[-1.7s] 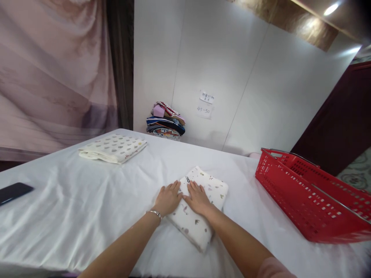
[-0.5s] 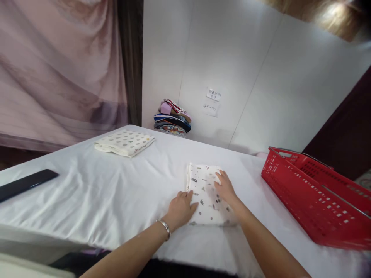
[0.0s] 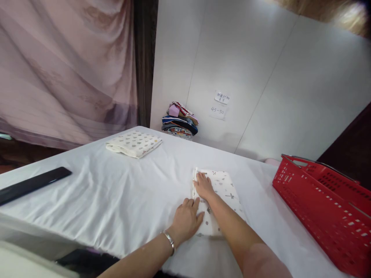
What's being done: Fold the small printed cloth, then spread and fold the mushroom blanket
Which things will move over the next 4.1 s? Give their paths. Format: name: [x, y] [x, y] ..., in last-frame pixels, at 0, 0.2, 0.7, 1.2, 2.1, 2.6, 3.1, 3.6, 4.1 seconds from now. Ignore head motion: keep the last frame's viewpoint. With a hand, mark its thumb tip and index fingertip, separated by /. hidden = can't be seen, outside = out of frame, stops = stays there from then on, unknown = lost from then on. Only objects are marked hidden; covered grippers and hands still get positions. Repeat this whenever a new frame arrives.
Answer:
left hand: [202, 213]/[200, 200] [200, 204]/[199, 200] [195, 178]/[195, 180] [193, 177]/[195, 179] [195, 178]/[195, 180] [195, 178]/[195, 178] [196, 178]/[195, 177] [197, 180]/[195, 174] [199, 183]/[196, 175]
right hand: [195, 181]/[196, 174] [195, 180]/[195, 175] [197, 173]/[198, 175] [197, 172]/[196, 174] [199, 176]/[195, 173] [191, 200]/[192, 182] [227, 208]/[228, 196] [237, 193]/[239, 183] [202, 209]/[203, 192]

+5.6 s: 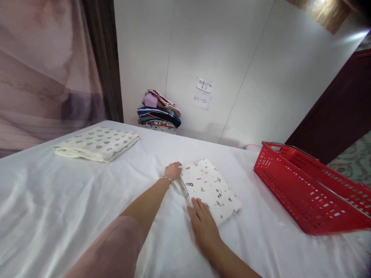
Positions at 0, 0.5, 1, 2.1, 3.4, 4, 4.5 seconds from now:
left hand: [180, 169]/[181, 166] [170, 195]/[169, 196] [184, 194]/[184, 184] [185, 168]/[185, 166] [184, 162]/[183, 165] [193, 168]/[192, 162] [194, 174]/[189, 165]
right hand: [197, 222]/[186, 209] [227, 223]/[218, 209] [221, 228]/[216, 211] [196, 222]/[194, 203] stops

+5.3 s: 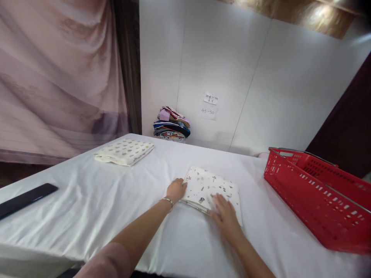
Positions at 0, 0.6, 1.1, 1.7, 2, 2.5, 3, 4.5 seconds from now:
folded white cloth with small animal prints: [210, 194] [205, 196] [205, 197] [203, 195] [204, 195] [205, 196] [199, 191] [200, 186]
left hand: [185, 183]/[183, 183] [182, 195]/[179, 191] [182, 192]/[180, 192] [192, 188]/[191, 181] [192, 188]/[191, 181] [190, 187]/[189, 181] [181, 188]/[182, 181] [189, 197]/[187, 189]
right hand: [214, 212]/[213, 197] [226, 203]/[226, 196] [211, 197]/[213, 189] [216, 189]/[218, 181] [218, 187]/[221, 181] [230, 202]/[233, 195] [224, 188]/[224, 180] unknown

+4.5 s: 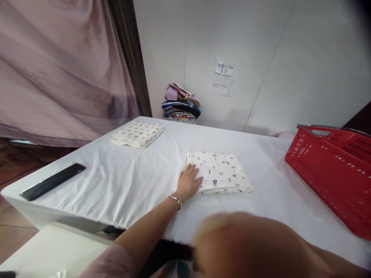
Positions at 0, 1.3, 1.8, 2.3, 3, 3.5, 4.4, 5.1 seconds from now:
folded white cloth with small animal prints: [217, 171] [217, 171] [217, 171] [217, 171] [214, 173] [210, 174] [211, 167] [210, 168]
left hand: [200, 178]/[198, 170] [200, 178]/[199, 171] [200, 179]/[199, 170] [200, 179]/[199, 171] [193, 176]/[189, 162] [198, 184]/[199, 175] [201, 184]/[204, 184] [197, 178]/[198, 178]

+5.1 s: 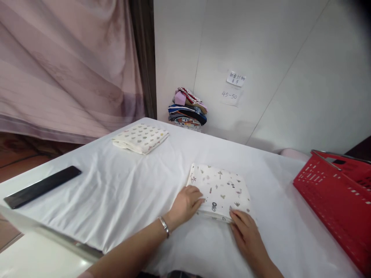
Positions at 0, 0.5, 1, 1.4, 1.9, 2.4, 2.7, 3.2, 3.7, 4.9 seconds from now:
folded white cloth with small animal prints: [219, 192] [216, 191] [214, 192] [215, 192] [216, 194] [215, 192] [218, 193] [220, 196] [223, 193] [227, 193]
left hand: [202, 199]/[203, 199] [193, 188]/[197, 187] [197, 167]/[193, 171] [196, 167]/[193, 170] [196, 166]/[192, 168] [193, 185]/[188, 178] [193, 186]/[188, 179] [192, 190]/[191, 185] [191, 173]/[195, 167] [204, 182]/[205, 174]
right hand: [234, 227]/[229, 213] [222, 226]/[220, 207] [240, 207]/[239, 195] [238, 202]/[240, 192] [239, 202]/[240, 193] [240, 201]/[241, 192] [244, 199]/[248, 191] [239, 188]/[239, 177] [201, 218]/[200, 199] [199, 222]/[199, 202]

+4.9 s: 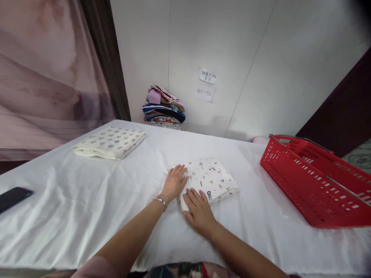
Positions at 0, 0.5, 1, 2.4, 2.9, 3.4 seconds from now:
folded white cloth with small animal prints: [205, 181] [203, 184] [204, 184] [201, 188] [200, 188] [209, 189]
left hand: [185, 177]/[186, 169] [186, 180]/[187, 173] [185, 180]/[187, 174] [184, 180]/[180, 180] [186, 182]/[184, 185] [199, 192]/[198, 189]
right hand: [183, 213]/[182, 196] [212, 201]/[206, 192] [220, 199]/[212, 195] [219, 184]/[227, 180] [216, 185]/[215, 186] [221, 184]/[223, 171]

